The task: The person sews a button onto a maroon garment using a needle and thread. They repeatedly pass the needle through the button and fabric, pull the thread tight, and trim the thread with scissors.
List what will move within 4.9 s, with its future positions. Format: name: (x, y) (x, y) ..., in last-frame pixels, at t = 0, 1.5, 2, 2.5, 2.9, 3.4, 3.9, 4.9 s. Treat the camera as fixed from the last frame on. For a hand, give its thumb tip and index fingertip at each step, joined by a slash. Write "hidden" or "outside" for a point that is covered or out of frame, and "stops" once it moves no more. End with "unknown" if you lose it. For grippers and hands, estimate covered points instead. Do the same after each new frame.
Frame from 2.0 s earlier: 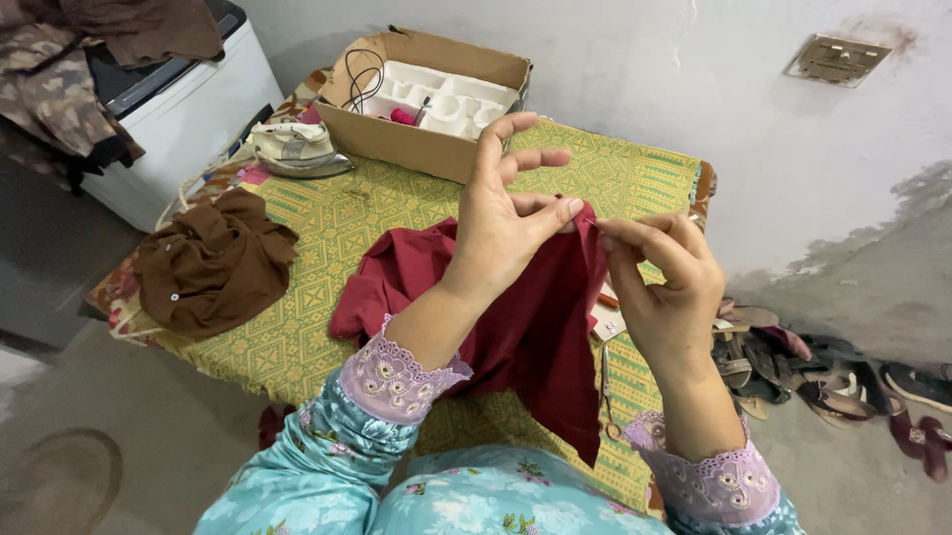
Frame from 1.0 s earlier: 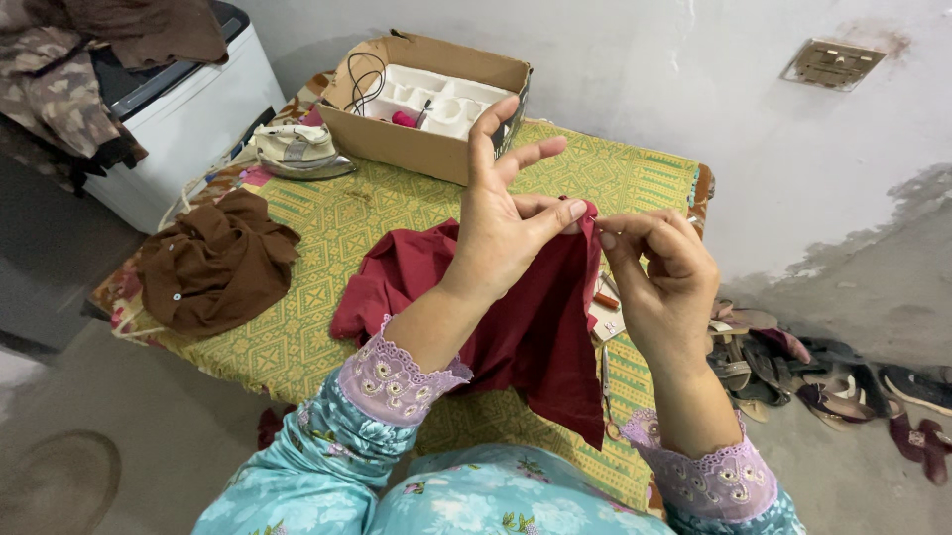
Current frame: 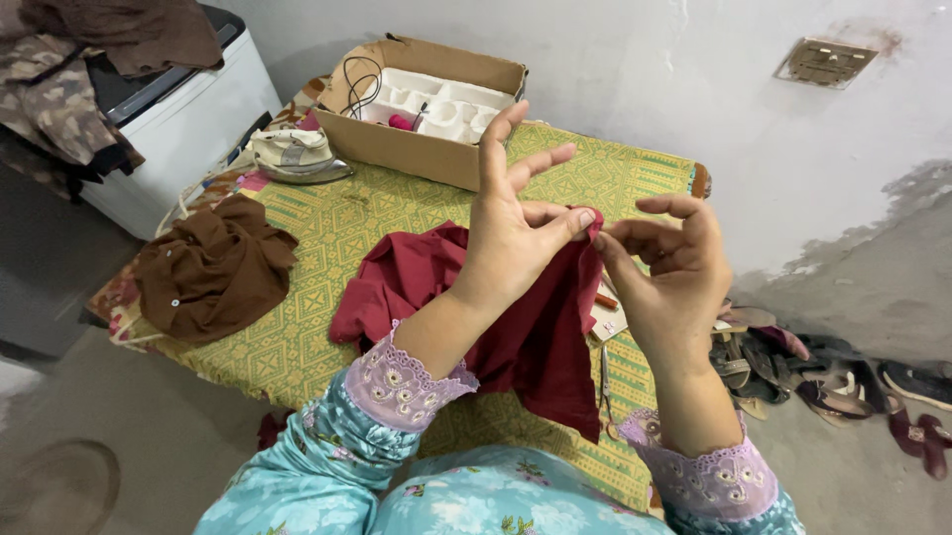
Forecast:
sewing needle with thread: (598, 230) (645, 199) (578, 219) (765, 144) (633, 186) (573, 219) (744, 155) (601, 210)
left hand: (583, 210)/(520, 108) (570, 231)/(522, 117) (568, 232)/(526, 117) (561, 230)/(514, 116) (559, 228)/(510, 115) (562, 231)/(516, 118) (556, 230)/(508, 116) (565, 239)/(523, 121)
right hand: (600, 236)/(641, 203) (673, 184)/(660, 178) (585, 226)/(588, 211) (772, 146)/(778, 154) (648, 190)/(639, 184) (588, 222)/(587, 213) (749, 157)/(744, 155) (607, 208)/(613, 205)

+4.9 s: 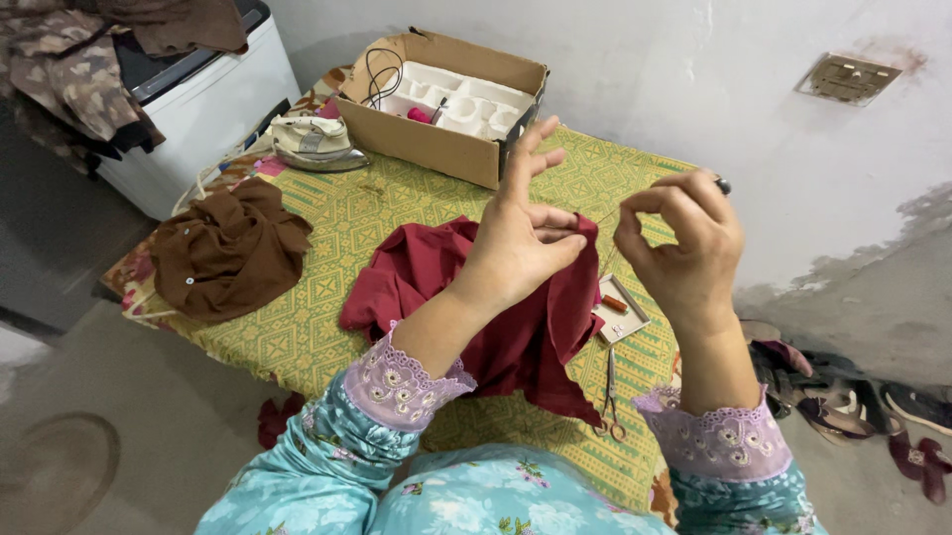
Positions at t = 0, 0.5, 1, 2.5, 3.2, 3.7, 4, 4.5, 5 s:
maroon garment: (509, 324) (506, 326) (499, 327) (501, 378) (498, 352) (511, 399) (516, 390) (516, 379) (502, 363)
metal scissors: (610, 395) (610, 395) (610, 395) (610, 395) (638, 401) (674, 423) (689, 441) (684, 329) (608, 338)
left hand: (581, 238)/(546, 120) (577, 240)/(545, 123) (573, 240)/(549, 142) (571, 321)/(571, 315) (593, 358)/(593, 355) (604, 353)/(605, 350) (592, 326)/(593, 324) (587, 299)/(591, 297) (573, 263)/(572, 262)
right hand: (624, 209)/(630, 206) (621, 202)/(628, 203) (604, 211)/(613, 211) (643, 361)/(652, 349) (633, 446)/(658, 437) (686, 464)/(693, 461) (726, 471)/(720, 469) (695, 387)/(709, 369) (634, 397)/(650, 361)

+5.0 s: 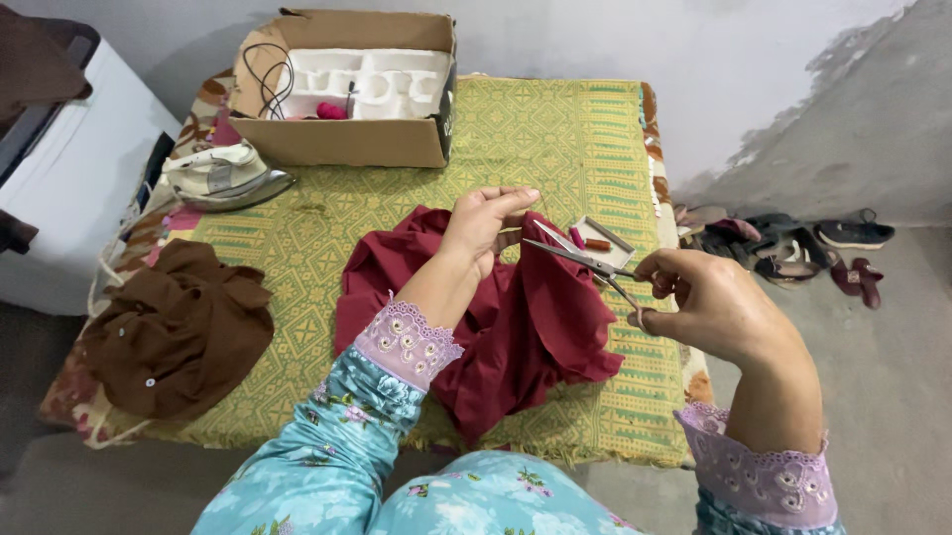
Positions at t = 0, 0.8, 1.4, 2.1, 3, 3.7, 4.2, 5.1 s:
maroon garment: (491, 324) (483, 314) (480, 314) (479, 313) (477, 312) (527, 321) stops
metal scissors: (598, 267) (576, 243) (563, 249) (554, 246) (542, 247) (633, 241) (671, 323) (650, 303)
left hand: (532, 195)/(530, 195) (527, 195)/(531, 197) (523, 213)/(533, 219) (520, 209)/(531, 213) (530, 212)/(553, 212) (506, 204)/(506, 200) (640, 279)/(641, 277) (649, 253)/(647, 247)
right hand: (641, 319)/(645, 276) (623, 295)/(621, 248) (617, 299)/(594, 245) (606, 291)/(589, 242) (583, 292)/(580, 247) (641, 289)/(658, 277) (667, 362)/(687, 357) (674, 267)/(668, 261)

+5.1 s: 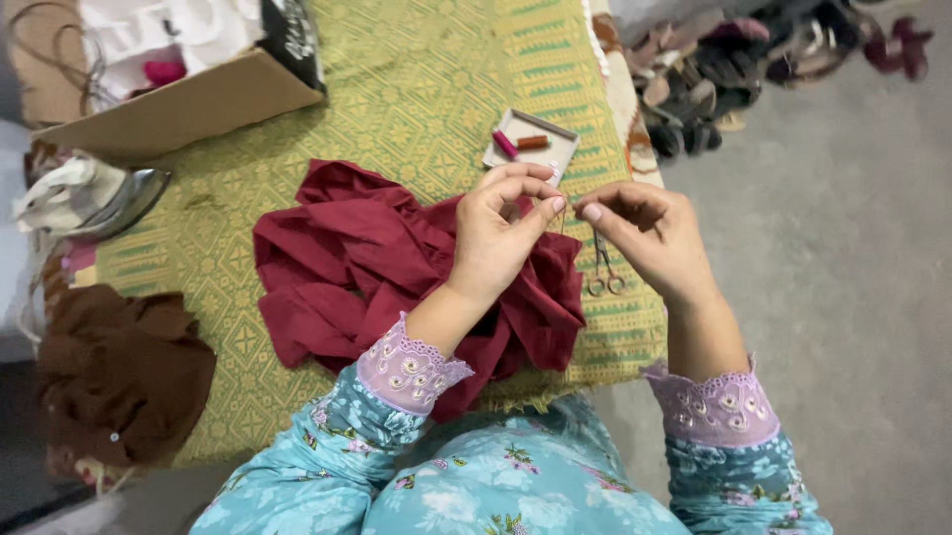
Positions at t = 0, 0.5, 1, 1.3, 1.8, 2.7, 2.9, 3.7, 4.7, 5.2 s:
sewing needle with thread: (571, 205) (451, 181) (436, 157) (419, 145) (436, 145) (460, 214) (463, 228) (457, 104) (451, 140) (445, 148)
left hand: (557, 205)/(554, 197) (437, 187)/(429, 180) (383, 203)/(378, 198) (375, 174)/(371, 151) (427, 164)/(410, 144) (415, 98)/(398, 102) (423, 104)/(408, 114) (459, 136)/(462, 128) (421, 129)/(425, 120) (426, 127)/(423, 128)
right hand: (588, 217)/(583, 207) (467, 178)/(466, 168) (446, 158)/(443, 144) (433, 144)/(431, 131) (461, 124)/(452, 120) (449, 137)/(432, 57) (439, 112)/(444, 97) (476, 78)/(457, 52) (461, 129)/(492, 114) (464, 146)/(506, 137)

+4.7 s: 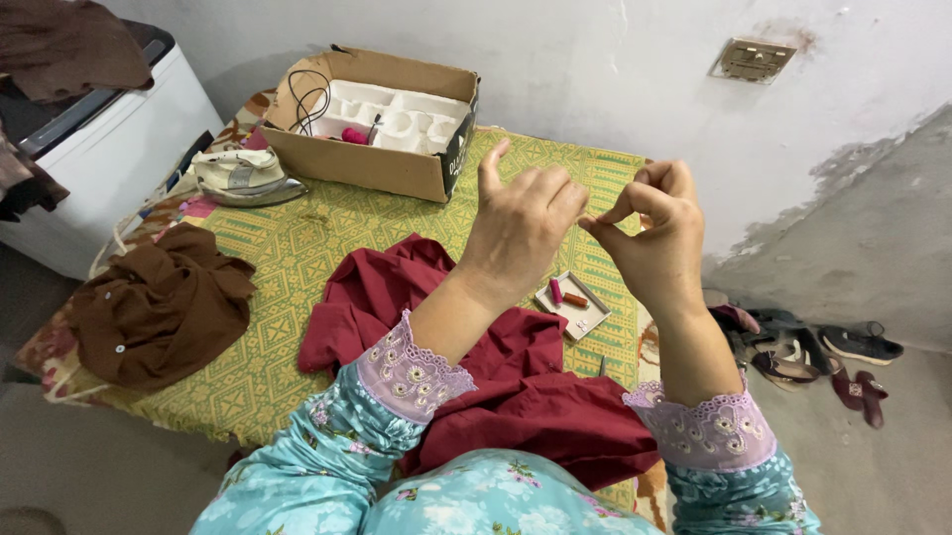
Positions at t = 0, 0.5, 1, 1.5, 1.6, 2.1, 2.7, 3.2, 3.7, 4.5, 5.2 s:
sewing needle with thread: (580, 223) (577, 224) (587, 233) (558, 247) (560, 244) (616, 223) (583, 221) (609, 216) (598, 223) (645, 210) (856, 203)
left hand: (572, 204)/(577, 200) (579, 202)/(576, 202) (558, 185)/(573, 190) (584, 173)/(587, 171) (573, 153)/(570, 154) (480, 181)/(479, 177) (590, 232)/(577, 220) (523, 185)/(516, 185) (581, 206)/(571, 213) (481, 178)/(476, 179) (585, 306)/(577, 298)
right hand: (582, 225)/(610, 220) (582, 234)/(615, 235) (594, 237)/(623, 213) (565, 242)/(572, 188) (568, 238)/(563, 215) (625, 226)/(620, 224) (589, 218)/(586, 216) (613, 214)/(611, 215) (604, 224)/(601, 221) (651, 213)/(657, 210) (837, 161)/(849, 173)

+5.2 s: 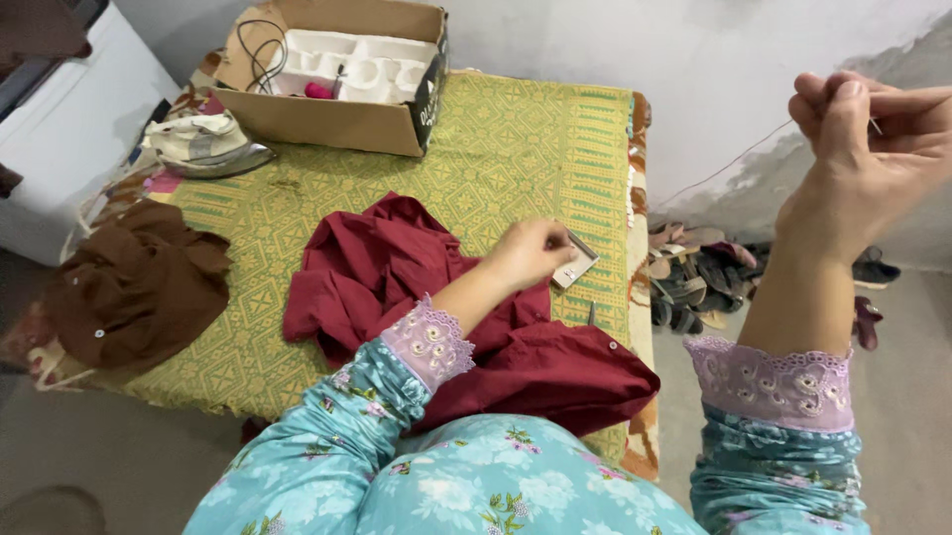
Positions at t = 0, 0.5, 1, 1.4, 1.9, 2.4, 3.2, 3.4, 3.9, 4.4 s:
maroon garment: (483, 342) (451, 296) (450, 294) (348, 259) (276, 246) (244, 241) (226, 201) (222, 189) (232, 171) (359, 196)
sewing needle with thread: (873, 126) (727, 181) hidden hidden hidden hidden hidden hidden hidden hidden
left hand: (575, 256)/(567, 248) (601, 338)/(601, 329) (527, 202)/(525, 201) (461, 155)/(459, 155) (414, 152)/(419, 160) (402, 175)/(400, 137) (474, 199)/(480, 154) (459, 186)/(467, 145) (483, 213)/(498, 149) (514, 221)/(522, 159)
right hand: (855, 76)/(868, 91) (762, 129)/(769, 135) (599, 164)/(596, 159) (482, 224)/(503, 200) (518, 180)/(512, 179) (510, 204)/(506, 193) (507, 219)/(508, 196) (518, 225)/(516, 196) (534, 234)/(533, 199) (726, 160)/(722, 157)

